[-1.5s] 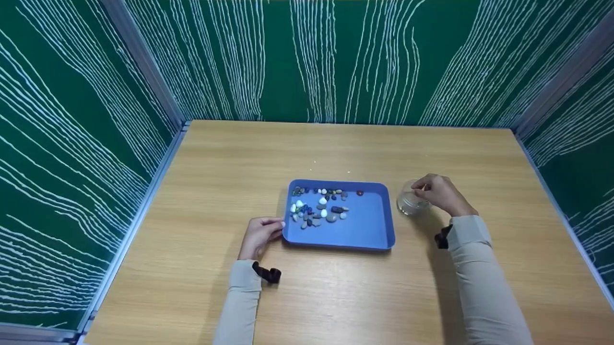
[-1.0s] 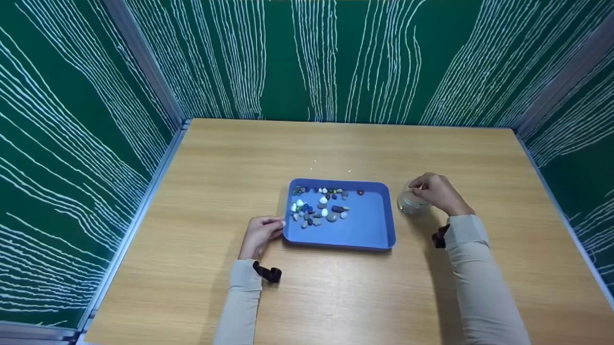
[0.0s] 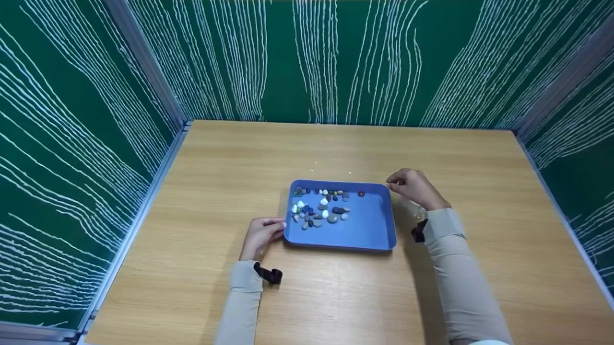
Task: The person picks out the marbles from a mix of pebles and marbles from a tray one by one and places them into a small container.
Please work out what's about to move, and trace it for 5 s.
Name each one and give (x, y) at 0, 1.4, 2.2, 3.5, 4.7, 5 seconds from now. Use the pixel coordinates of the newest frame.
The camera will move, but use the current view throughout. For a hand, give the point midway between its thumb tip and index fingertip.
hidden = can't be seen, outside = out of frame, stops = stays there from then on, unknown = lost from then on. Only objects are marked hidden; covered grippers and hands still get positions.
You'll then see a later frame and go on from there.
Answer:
right hand: (400, 182) (353, 180) (343, 187) (338, 195) stops

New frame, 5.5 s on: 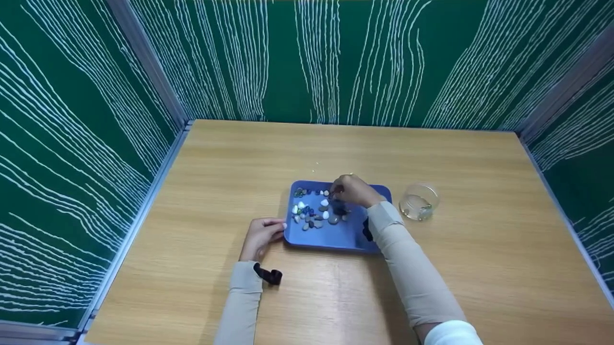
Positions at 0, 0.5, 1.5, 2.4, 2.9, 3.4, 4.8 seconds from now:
green glass marble: (331, 196) (338, 193) (360, 188) (385, 185) (396, 186) (407, 188) (417, 188)
right hand: (344, 193) (351, 190) (372, 186) (397, 185) (408, 185) (420, 186) (429, 188)

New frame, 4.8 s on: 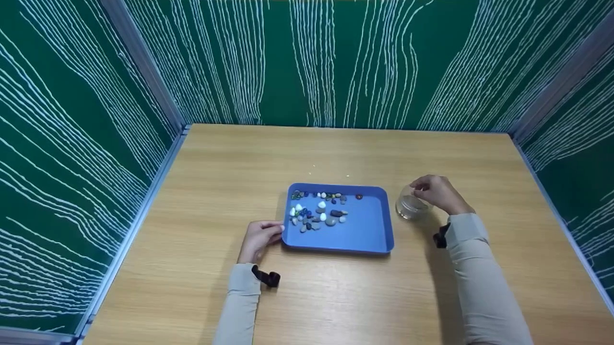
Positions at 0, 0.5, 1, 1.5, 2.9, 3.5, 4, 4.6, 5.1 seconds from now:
green glass marble: (413, 189) hidden hidden hidden (422, 207) stops
right hand: (424, 189) (423, 190) (416, 187) (405, 183) (358, 188) (340, 192) (328, 199) (320, 207) (319, 210)

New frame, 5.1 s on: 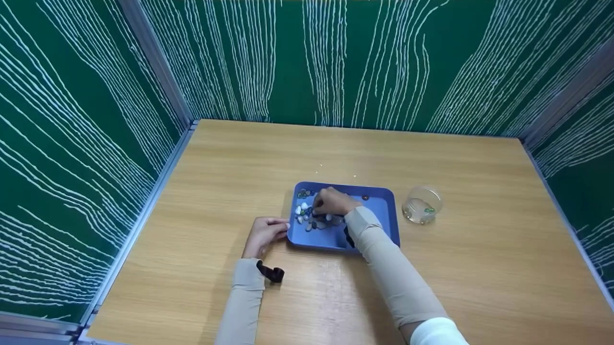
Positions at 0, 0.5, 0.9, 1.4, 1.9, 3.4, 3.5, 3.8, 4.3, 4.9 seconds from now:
blue glass marble: (315, 212) (315, 212) (315, 212) (319, 206) (327, 198) (383, 191) (386, 191) (397, 191) (411, 193) (416, 194)
right hand: (325, 210) (326, 211) (326, 210) (330, 204) (339, 196) (396, 191) (398, 191) (410, 190) (423, 193) (428, 193)

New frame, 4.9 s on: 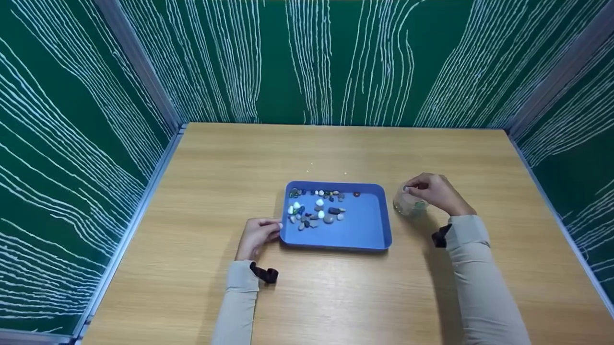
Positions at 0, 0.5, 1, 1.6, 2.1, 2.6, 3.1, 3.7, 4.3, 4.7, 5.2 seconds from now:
right hand: (417, 187) (421, 188) (412, 188) (389, 187) (365, 189) (347, 191) (330, 195) (319, 198) (313, 203) (313, 207) (317, 207)

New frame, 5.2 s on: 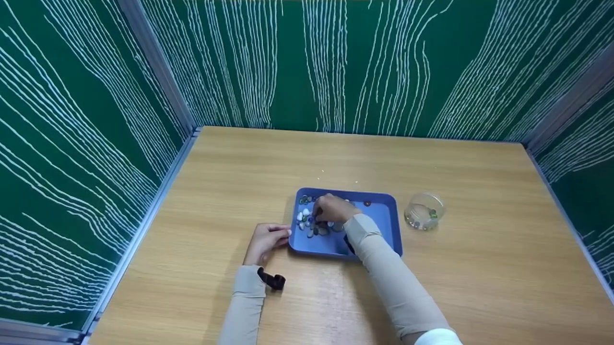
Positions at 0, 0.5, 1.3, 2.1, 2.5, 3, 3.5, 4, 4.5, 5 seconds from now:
dark blue-green glass marble: (314, 216) (318, 212) (331, 206) (352, 201) (367, 198) (384, 197) (402, 196) (419, 198) (425, 201) (425, 202)
right hand: (327, 215) (329, 212) (341, 205) (364, 201) (378, 198) (396, 196) (415, 195) (431, 198) (437, 200) (437, 199)

